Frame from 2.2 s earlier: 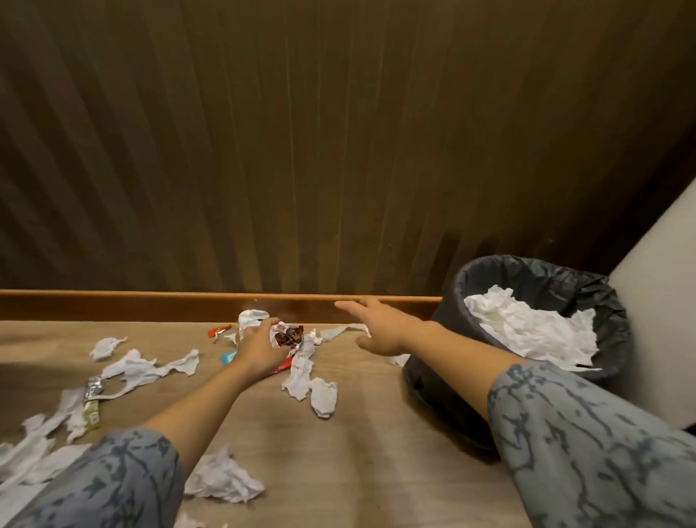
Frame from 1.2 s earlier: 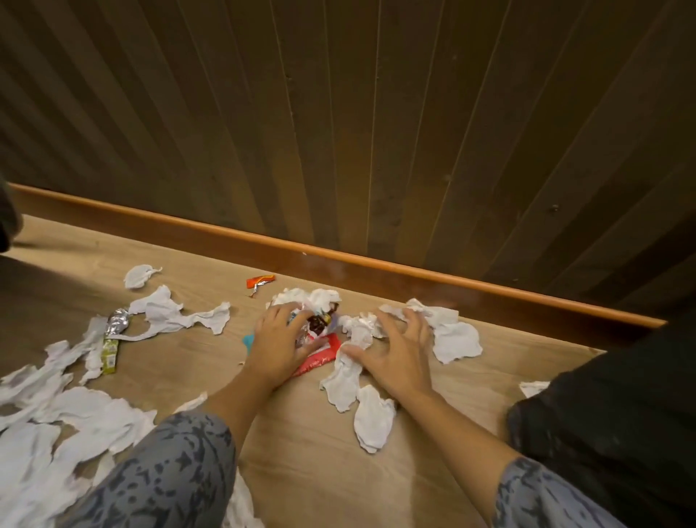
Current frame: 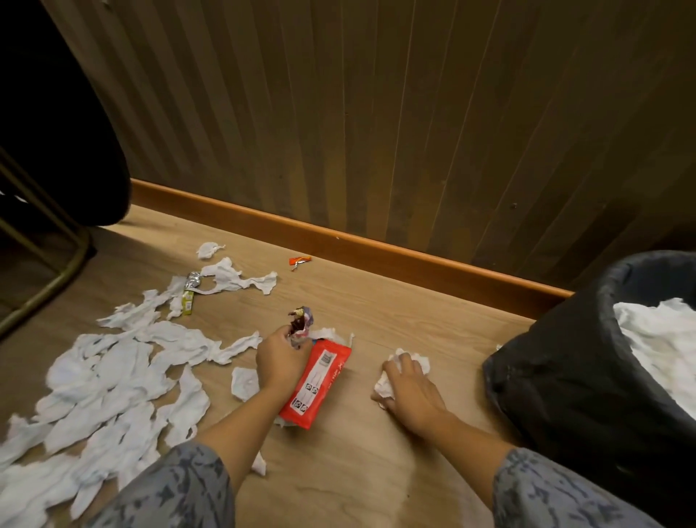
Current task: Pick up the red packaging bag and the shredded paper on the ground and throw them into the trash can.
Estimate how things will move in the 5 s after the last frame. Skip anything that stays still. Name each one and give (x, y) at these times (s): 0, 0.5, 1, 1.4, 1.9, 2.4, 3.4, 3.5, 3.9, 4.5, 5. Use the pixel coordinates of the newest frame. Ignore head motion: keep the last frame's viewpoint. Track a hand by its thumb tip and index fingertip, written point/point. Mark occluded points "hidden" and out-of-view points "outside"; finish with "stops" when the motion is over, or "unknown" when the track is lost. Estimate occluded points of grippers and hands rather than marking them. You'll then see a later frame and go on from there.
red packaging bag with wrappers: (313, 370) (384, 316) outside outside outside stops
crumpled white paper: (400, 370) (466, 280) outside outside outside stops
small white paper scrap: hidden hidden hidden hidden hidden hidden (442, 320) (405, 321) (275, 354) hidden hidden
bunch of shredded white paper: (246, 384) (246, 384) (246, 384) (246, 384) (246, 384) (246, 384) (246, 384) (246, 384) (246, 384) (207, 470) (239, 423)
bunch of shredded white paper: (185, 405) (185, 405) (185, 405) (185, 405) (185, 405) (185, 405) (185, 405) (185, 405) (185, 405) (185, 405) (108, 473)
left hand: (309, 338)/(303, 336) (396, 273)/(389, 269) outside outside (650, 286)/(647, 272) (457, 305)/(453, 300) (368, 344)/(365, 324) (352, 344)/(351, 325) (234, 378)/(228, 365) (178, 498)/(185, 484) (98, 507)/(87, 501)
right hand: (379, 392)/(384, 370) (446, 283)/(447, 272) outside outside outside (459, 325)/(457, 316) (443, 339)/(429, 336) (410, 338)/(394, 333) (303, 342)/(281, 332) (207, 518)/(202, 445) (252, 408)/(237, 400)

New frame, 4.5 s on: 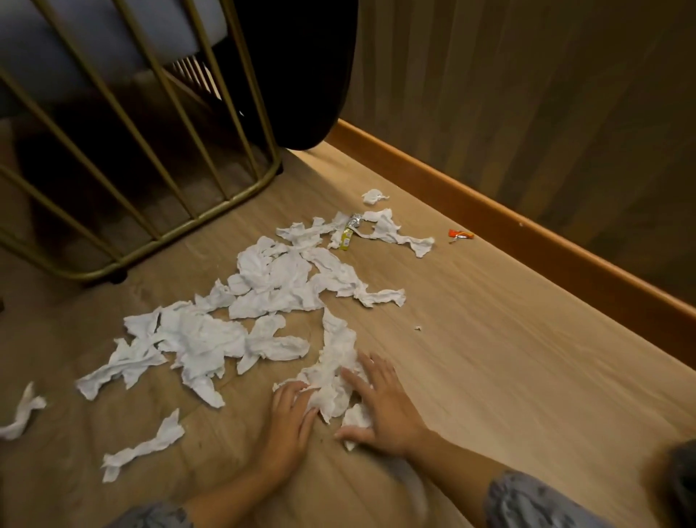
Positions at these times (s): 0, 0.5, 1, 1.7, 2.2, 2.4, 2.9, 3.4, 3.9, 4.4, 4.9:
bunch of shredded white paper: (346, 392) (378, 366) (315, 399) (348, 307) (382, 340) (373, 369) (413, 255) outside outside outside hidden
bunch of shredded white paper: (270, 343) (273, 353) (298, 391) (295, 305) (307, 336) (316, 356) (358, 241) (695, 248) outside outside hidden
left hand: (316, 401)/(316, 391) (257, 374)/(252, 366) (292, 389)/(279, 387) (299, 323)/(298, 311) (296, 364)/(292, 328) (305, 376)/(300, 368) (356, 258)/(367, 223) outside outside outside (462, 284)/(466, 280)
right hand: (334, 429)/(340, 367) (389, 358)/(380, 345) (304, 409)/(314, 393) (337, 323)/(351, 307) (390, 361)/(394, 336) (384, 375)/(377, 373) (404, 237)/(417, 255) outside outside outside (485, 307)/(510, 345)

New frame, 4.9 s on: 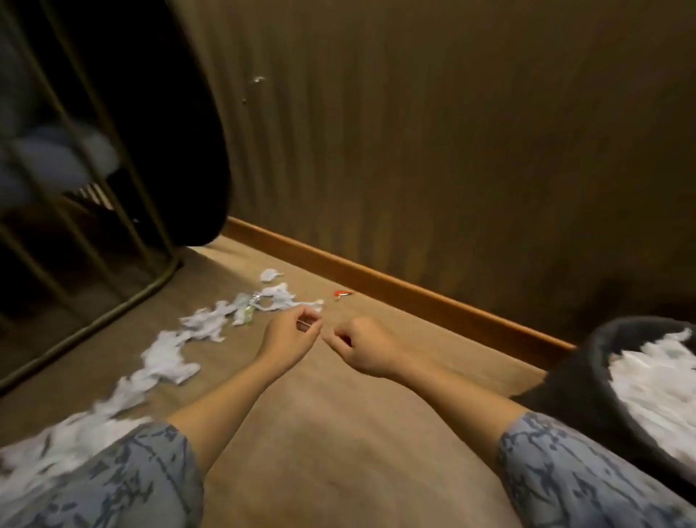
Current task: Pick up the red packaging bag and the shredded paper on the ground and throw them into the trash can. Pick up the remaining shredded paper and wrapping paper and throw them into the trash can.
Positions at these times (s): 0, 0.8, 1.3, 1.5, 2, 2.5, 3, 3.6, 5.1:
torn white paper strips: outside outside outside outside (19, 488) (50, 517) (95, 464) (121, 438) (688, 376)
large clump of white paper: (71, 444) (71, 444) (69, 475) (94, 431) (88, 449) (134, 462) (142, 456) (180, 425) outside
left hand: (321, 326)/(322, 322) outside outside outside (67, 482)/(12, 472) outside (114, 459)/(88, 449) (124, 428)/(128, 433) (687, 468)/(678, 367)
right hand: (328, 335)/(345, 355) (86, 517)/(83, 463) (103, 492)/(112, 476) (111, 430)/(116, 412) (116, 466)/(99, 440) (152, 456)/(159, 463) (156, 459)/(141, 424) (185, 418)/(189, 406) outside

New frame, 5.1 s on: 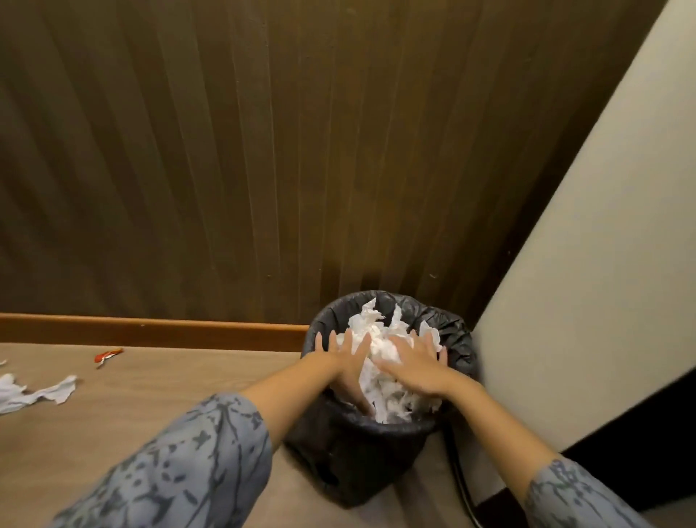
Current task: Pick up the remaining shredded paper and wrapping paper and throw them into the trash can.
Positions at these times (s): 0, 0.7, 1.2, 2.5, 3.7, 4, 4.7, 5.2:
twisted white paper shreds: outside outside outside (10, 412) (40, 438) (31, 450) (104, 376) (114, 380)
small orange wrapper: (107, 356) (107, 356) (107, 356) (107, 356) (107, 356) (107, 356) (92, 367) (96, 384)
left hand: (374, 407)/(370, 330) (6, 371)/(13, 365) outside outside outside outside outside outside
right hand: (372, 361)/(389, 334) (29, 387)/(44, 374) outside outside outside/(24, 433) (20, 448)/outside (85, 371)/(96, 363) (88, 381)/(95, 370)

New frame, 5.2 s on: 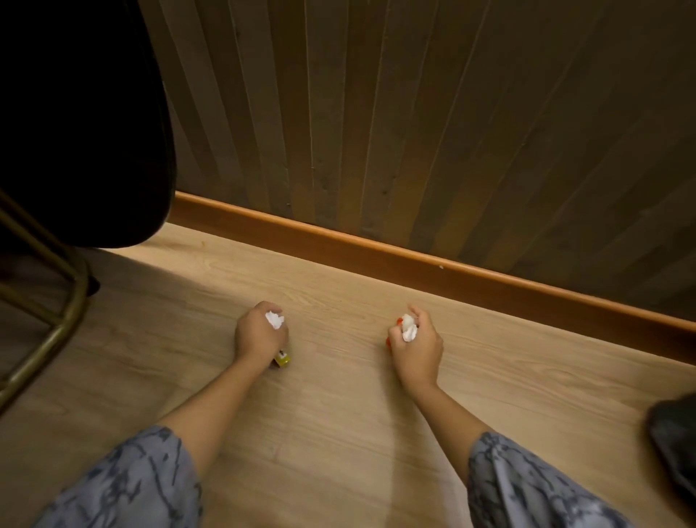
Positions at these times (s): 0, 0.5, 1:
crumpled white paper: (275, 320) (482, 223) outside
twisted white paper shreds: (408, 328) (672, 246) outside
yellow and silver wrapper: (282, 358) (445, 284) outside
small orange wrapper: (394, 330) (597, 275) hidden
left hand: (284, 324)/(281, 313) (533, 237)/(509, 223) outside
right hand: (395, 327)/(400, 314) (603, 242)/(589, 251) outside

